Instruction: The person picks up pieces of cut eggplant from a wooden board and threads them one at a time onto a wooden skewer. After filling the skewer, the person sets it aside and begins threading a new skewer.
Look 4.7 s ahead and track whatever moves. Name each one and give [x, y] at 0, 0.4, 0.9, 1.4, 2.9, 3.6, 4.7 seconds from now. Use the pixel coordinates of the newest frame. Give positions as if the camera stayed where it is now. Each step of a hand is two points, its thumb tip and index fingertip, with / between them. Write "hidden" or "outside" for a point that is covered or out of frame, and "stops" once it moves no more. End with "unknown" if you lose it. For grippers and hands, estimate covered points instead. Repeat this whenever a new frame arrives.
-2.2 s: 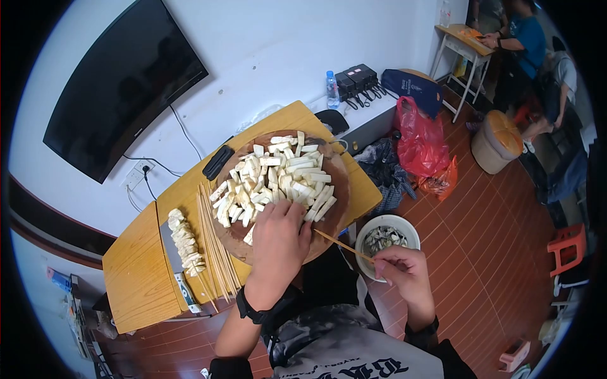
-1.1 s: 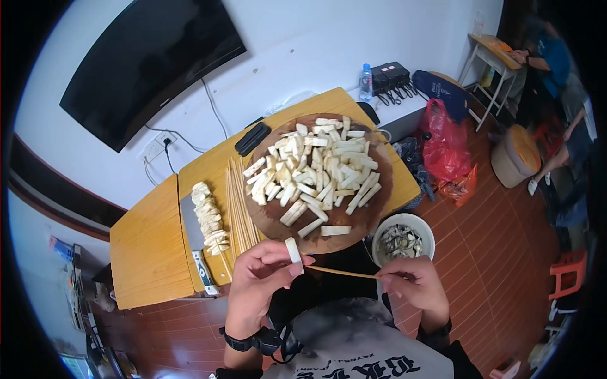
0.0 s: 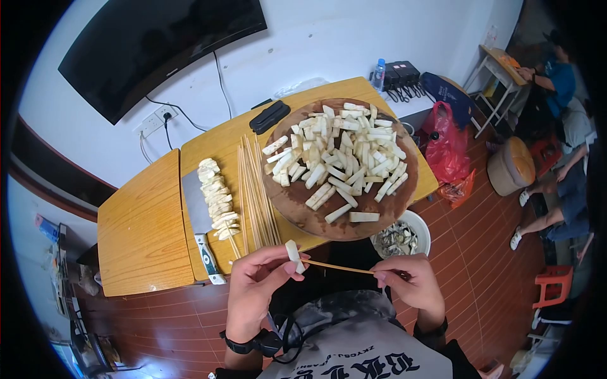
peeled eggplant strip: [295, 256] [296, 259] [296, 261] [296, 264] [302, 271] [307, 274] [314, 278]
left hand: [294, 267]/[296, 247] [293, 269]/[295, 251] [293, 270]/[295, 255] [293, 274]/[294, 260] [297, 283]/[299, 267] [302, 285]/[304, 269] [305, 289]/[309, 272]

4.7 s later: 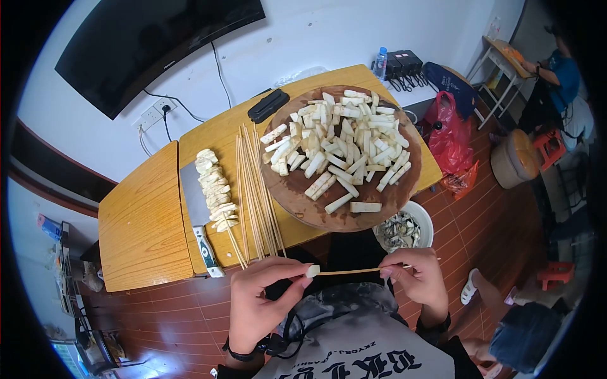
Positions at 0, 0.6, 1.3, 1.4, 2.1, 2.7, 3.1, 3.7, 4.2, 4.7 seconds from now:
peeled eggplant strip: [313, 271] [314, 270] [286, 266] [286, 265] [288, 269] [291, 270] [293, 269] [295, 269] [299, 271] [302, 272]
left hand: [303, 283]/[308, 266] [305, 282]/[308, 266] [284, 278]/[283, 261] [285, 277]/[284, 261] [287, 281]/[286, 265] [289, 281]/[289, 266] [291, 281]/[290, 266] [293, 281]/[292, 265] [297, 284]/[298, 268] [299, 283]/[300, 267]
right hand: [383, 270]/[384, 268] [384, 270]/[384, 267] [422, 262]/[421, 257] [421, 263]/[420, 257] [421, 261]/[422, 257] [421, 261]/[425, 257] [422, 262]/[426, 256] [421, 261]/[426, 255] [420, 262]/[424, 257] [415, 262]/[420, 256]

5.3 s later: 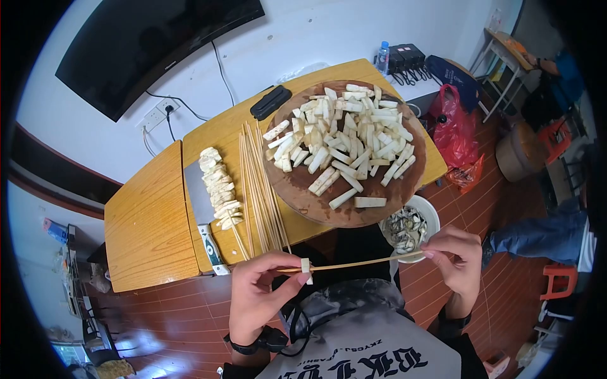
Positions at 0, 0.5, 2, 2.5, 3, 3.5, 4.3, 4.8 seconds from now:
wooden skewer: [353, 264] [349, 268] [360, 269] [359, 268] [357, 266] [351, 259] [362, 236] [368, 236]
peeled eggplant strip: [306, 268] [320, 272] [341, 277] [338, 280] [335, 284] [322, 283] [293, 147] [286, 146]
left hand: [304, 278]/[303, 263] [316, 281]/[318, 268] [330, 286]/[336, 271] [328, 288]/[338, 273] [328, 292]/[335, 276] [316, 287]/[321, 272] [292, 155]/[288, 147] [322, 190]/[317, 176]
right hand: [425, 253]/[426, 247] [421, 255]/[421, 249] [411, 264]/[409, 259] [413, 261]/[409, 256] [409, 260]/[407, 255] [415, 256]/[413, 250] [430, 248]/[429, 241] [436, 245]/[435, 237]

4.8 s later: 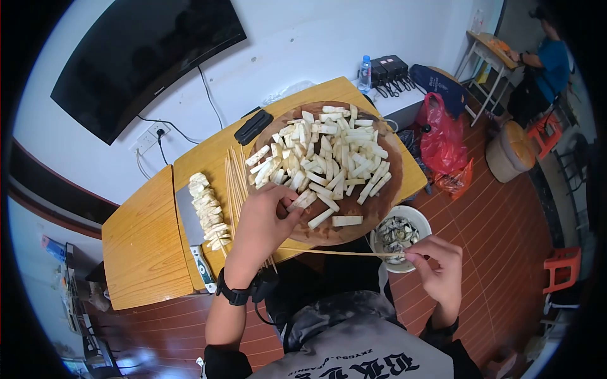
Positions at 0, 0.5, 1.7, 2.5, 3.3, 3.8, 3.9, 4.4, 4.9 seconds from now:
wooden skewer: [345, 253] [348, 251] [358, 249] [358, 255] [453, 223] [450, 253] [441, 282] [409, 181] [351, 183]
pair of browned eggplant strips: [303, 202] [303, 204] [302, 207] [267, 240] [336, 279] [344, 289] [342, 290] [346, 287] [337, 277]
left hand: [299, 212]/[294, 199] [296, 213]/[287, 206] [300, 214]/[297, 204] [260, 253]/[263, 233] [326, 293]/[336, 275] [335, 297]/[349, 286] [335, 295]/[349, 285] [339, 293]/[346, 281] [332, 288]/[333, 273]
right hand: [414, 257]/[411, 251] [418, 256]/[417, 250] [425, 258]/[424, 253] [418, 258]/[419, 254] [361, 279]/[360, 262] [353, 288]/[353, 275] [353, 289]/[352, 276] [350, 289]/[348, 274] [345, 279]/[347, 266]

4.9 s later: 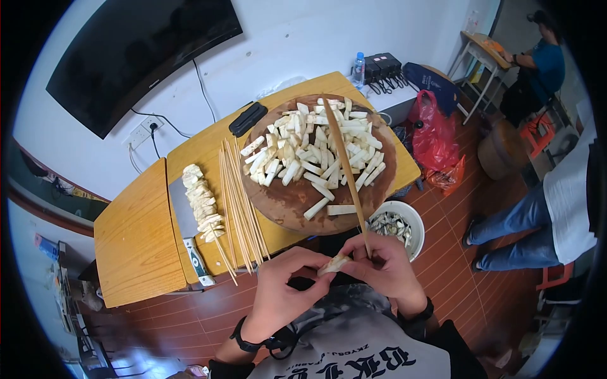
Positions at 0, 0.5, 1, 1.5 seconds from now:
wooden skewer: [347, 171] [321, 205] [320, 192] [369, 253]
pair of browned eggplant strips: [334, 265] [331, 267] [328, 261] [293, 245]
left hand: [329, 277]/[330, 260] [319, 279]/[321, 259] [311, 274]/[312, 257] [276, 256]/[276, 242]
right hand: [343, 267]/[344, 253] [341, 274]/[342, 258] [350, 265]/[346, 246] [414, 287]/[391, 274]

